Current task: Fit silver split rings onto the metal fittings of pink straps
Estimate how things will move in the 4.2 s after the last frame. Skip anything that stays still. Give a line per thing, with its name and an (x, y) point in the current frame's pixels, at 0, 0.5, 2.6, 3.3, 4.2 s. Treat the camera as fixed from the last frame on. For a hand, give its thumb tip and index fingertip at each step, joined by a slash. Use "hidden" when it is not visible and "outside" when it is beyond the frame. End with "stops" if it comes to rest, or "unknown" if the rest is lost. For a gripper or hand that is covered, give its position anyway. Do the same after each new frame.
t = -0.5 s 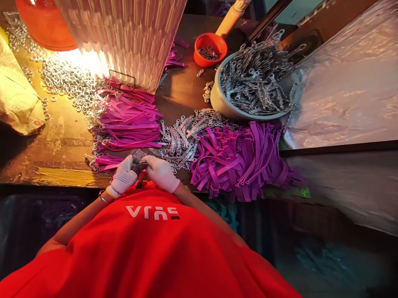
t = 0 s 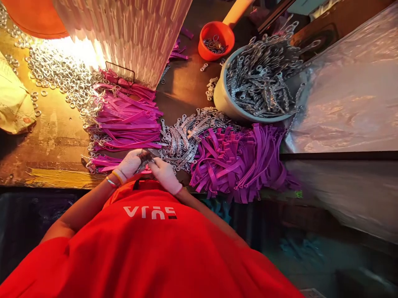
small dark pliers: (145, 157) (155, 147) hidden (136, 158) (138, 163)
silver metal fitting: hidden hidden (174, 134) (166, 132) hidden
right hand: (150, 163)/(150, 167) (158, 147)/(154, 145) (172, 139)/(173, 140) (170, 136)/(166, 135) unknown

